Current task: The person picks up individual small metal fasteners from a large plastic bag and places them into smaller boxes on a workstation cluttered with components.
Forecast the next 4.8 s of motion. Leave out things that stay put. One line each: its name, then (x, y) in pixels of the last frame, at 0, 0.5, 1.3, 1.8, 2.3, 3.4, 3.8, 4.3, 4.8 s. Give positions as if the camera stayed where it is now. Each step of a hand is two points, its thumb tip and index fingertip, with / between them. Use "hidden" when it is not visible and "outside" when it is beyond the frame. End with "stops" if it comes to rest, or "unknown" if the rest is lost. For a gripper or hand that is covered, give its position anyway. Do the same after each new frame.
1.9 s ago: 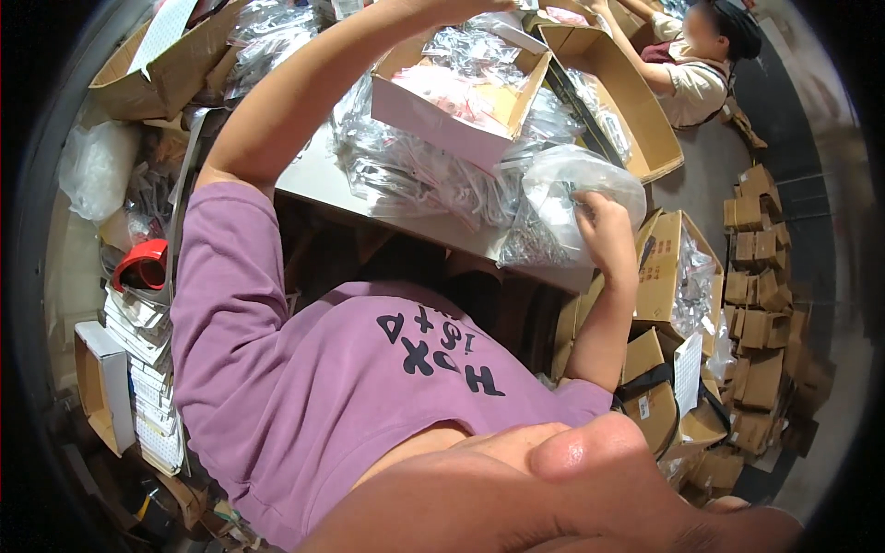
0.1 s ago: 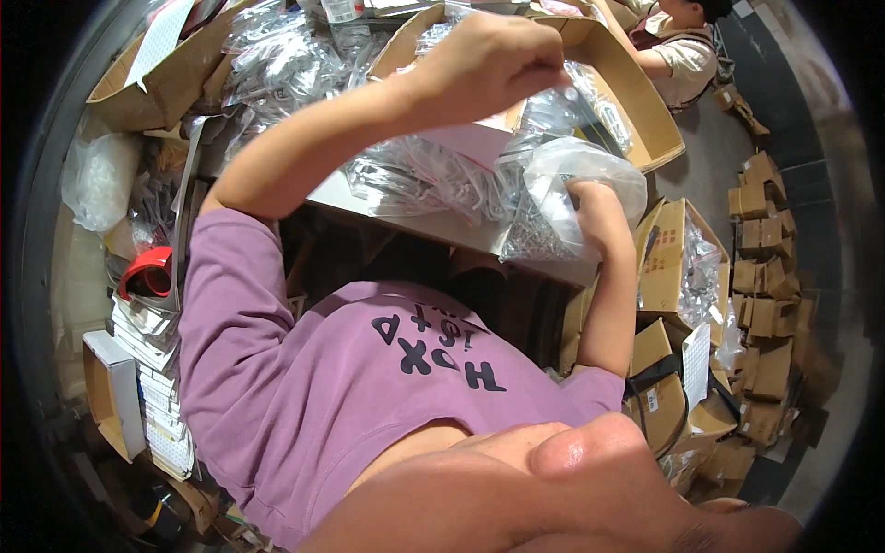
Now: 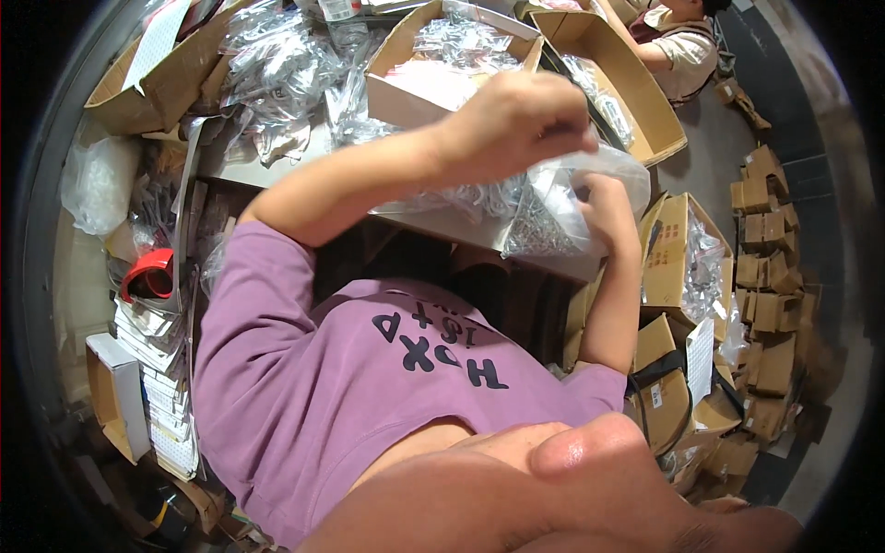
small clear zip bag: (570, 169) (595, 200) (565, 202) stops
left hand: (589, 146)/(576, 129) (594, 207)/(587, 195) (572, 224)/(572, 202) stops
right hand: (574, 199)/(573, 185) (610, 192)/(614, 181) (572, 212)/(574, 199) (575, 211)/(574, 199) (569, 201)/(567, 194) (596, 205)/(596, 191) (591, 199)/(589, 184) (578, 206)/(577, 202) (598, 197)/(600, 191)

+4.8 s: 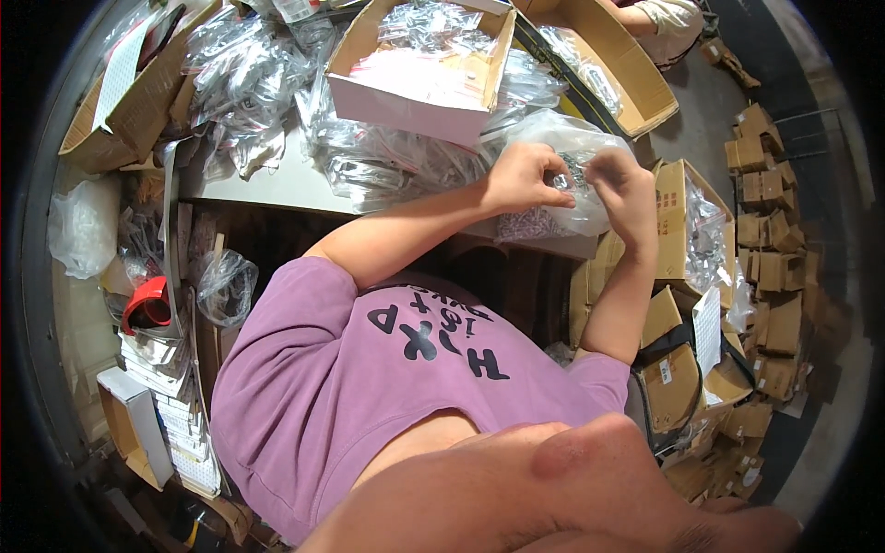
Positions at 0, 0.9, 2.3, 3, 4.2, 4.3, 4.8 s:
small clear zip bag: (561, 181) (570, 187) (555, 85) hidden hidden hidden hidden
left hand: (569, 205)/(566, 181) (572, 214)/(571, 189) (554, 58)/(556, 49) (465, 89)/(461, 79) (592, 177)/(587, 169) (595, 168)/(596, 162) (579, 191)/(572, 176)
right hand: (591, 173)/(592, 167) (577, 199)/(578, 184) (586, 173)/(590, 168) (568, 183)/(557, 153) (568, 171)/(568, 165) (573, 171)/(575, 159) (600, 165)/(599, 153)

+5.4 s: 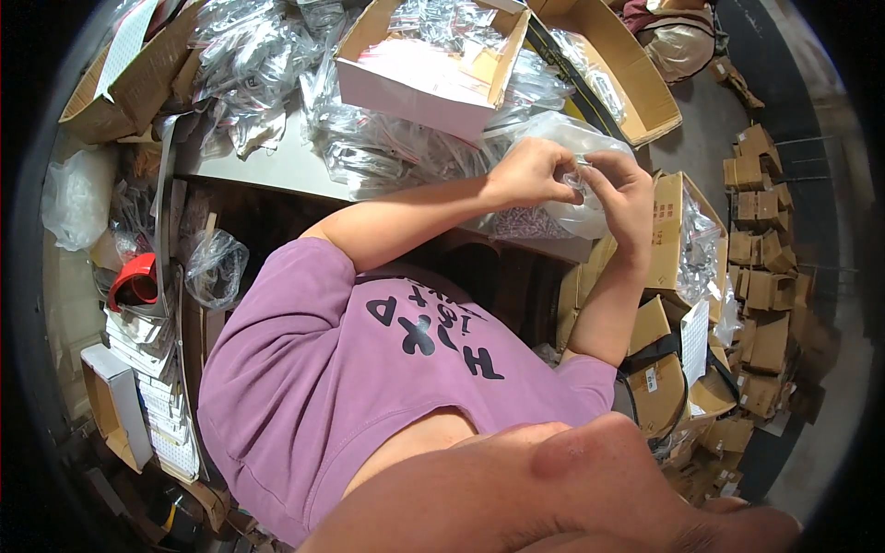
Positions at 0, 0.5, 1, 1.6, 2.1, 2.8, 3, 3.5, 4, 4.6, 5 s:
small clear zip bag: (574, 181) (570, 181) (564, 186) (566, 186) (563, 186) (568, 187) (566, 188) (578, 200) (573, 203) (582, 212) (533, 7)
left hand: (574, 199)/(567, 175) (574, 203)/(568, 175) (571, 208)/(566, 179) (571, 205)/(566, 177) (569, 207)/(565, 179) (569, 208)/(565, 180) (567, 209)/(563, 182) (579, 186)/(581, 174) (577, 184)/(568, 183) (585, 192)/(577, 182) outside
right hand: (584, 172)/(584, 160) (575, 184)/(573, 169) (571, 187)/(569, 175) (577, 182)/(574, 165) (567, 191)/(567, 179) (583, 195)/(580, 179) (575, 202)/(575, 188) (585, 191)/(591, 188) (576, 194)/(581, 193) (595, 206)/(593, 203) (593, 180)/(596, 185)

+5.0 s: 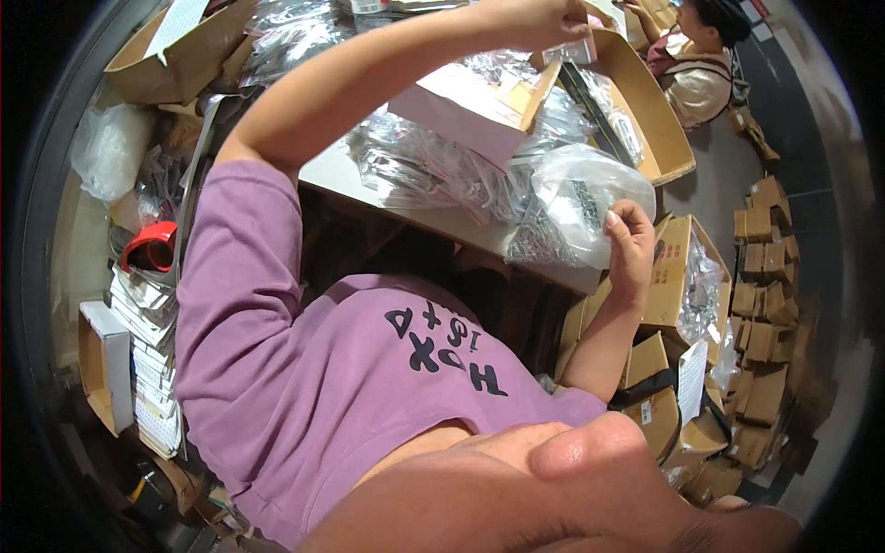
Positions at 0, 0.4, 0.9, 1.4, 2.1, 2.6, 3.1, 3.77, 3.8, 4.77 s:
small clear zip bag: hidden hidden hidden (525, 81) (607, 213) (606, 214) (585, 211) (581, 212) (582, 212) (589, 216)
left hand: (583, 41)/(576, 41) (477, 110)/(485, 96) (503, 88)/(500, 83) (505, 85)/(507, 80) (605, 214)/(593, 197) (595, 232)/(588, 220) (590, 234)/(580, 211) stops
right hand: (608, 215)/(610, 220) (591, 216)/(589, 200) (583, 220)/(580, 197) (587, 217)/(576, 198) (603, 210)/(604, 203) (627, 216)/(630, 203) (601, 213)/(601, 197) (590, 215)/(592, 204) (593, 214)/(594, 203) (605, 215)/(599, 201)

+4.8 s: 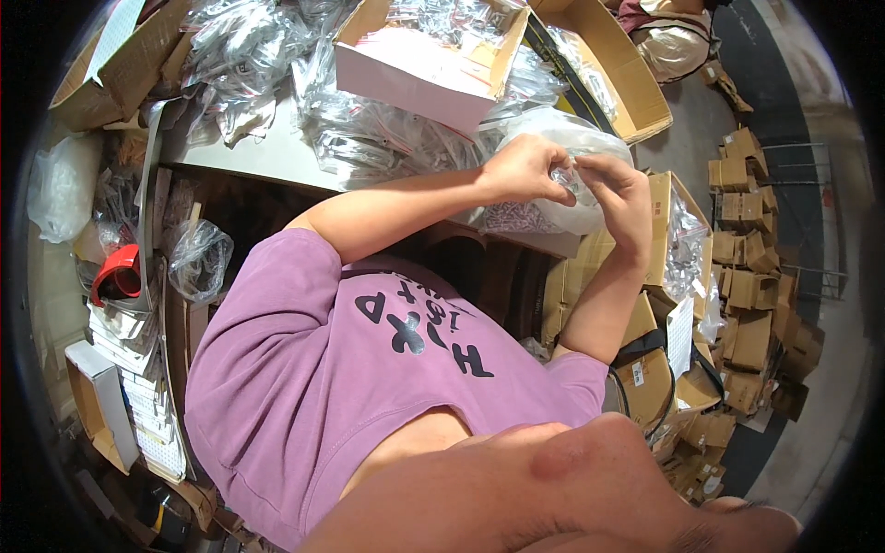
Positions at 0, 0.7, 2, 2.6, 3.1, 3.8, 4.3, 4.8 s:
large translucent plastic bag of screws: (560, 205) (560, 205) (560, 205) (560, 205) (560, 205) (560, 205) (568, 170) (551, 185)
small clear zip bag: (564, 177) (553, 195) (562, 176) (574, 181) (580, 195) (597, 161) hidden hidden
left hand: (568, 201)/(560, 175) (562, 221)/(561, 192) (568, 207)/(562, 175) (569, 201)/(571, 172) (581, 182)/(583, 178) (591, 126)/(586, 118) (537, 216)/(571, 173) (515, 232)/(524, 231)
right hand: (582, 176)/(575, 162) (557, 175)/(557, 175) (586, 173)/(589, 163) (579, 187)/(584, 174) (591, 183)/(598, 172) (623, 181)/(621, 178) (599, 151)/(587, 144) (587, 158)/(574, 157)

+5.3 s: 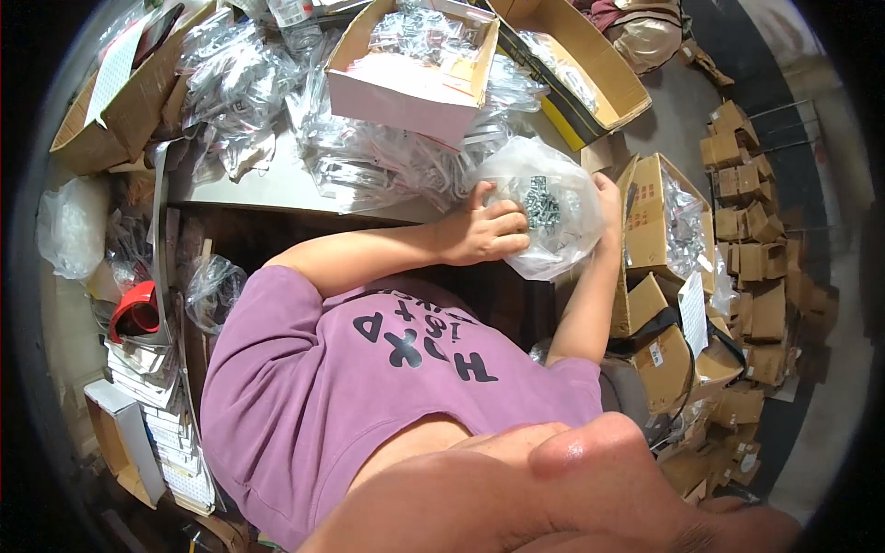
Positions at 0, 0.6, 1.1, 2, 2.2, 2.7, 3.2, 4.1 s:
large translucent plastic bag of screws: (542, 207) (578, 194) (568, 174) (573, 193) (574, 189) (547, 177) stops
left hand: (511, 247)/(521, 245) (554, 238)/(566, 230) (545, 197)/(556, 190) (542, 200)/(546, 198) (544, 196)/(551, 193) (513, 218)/(537, 210) (506, 221)/(547, 196) (500, 246)/(534, 201)
right hand: (579, 170)/(580, 191) (640, 145)/(649, 175) (627, 148)/(632, 177) (619, 171)/(612, 173) (584, 175)/(587, 163) (646, 178)/(645, 175) (564, 158)/(563, 154) (553, 158)/(553, 157)

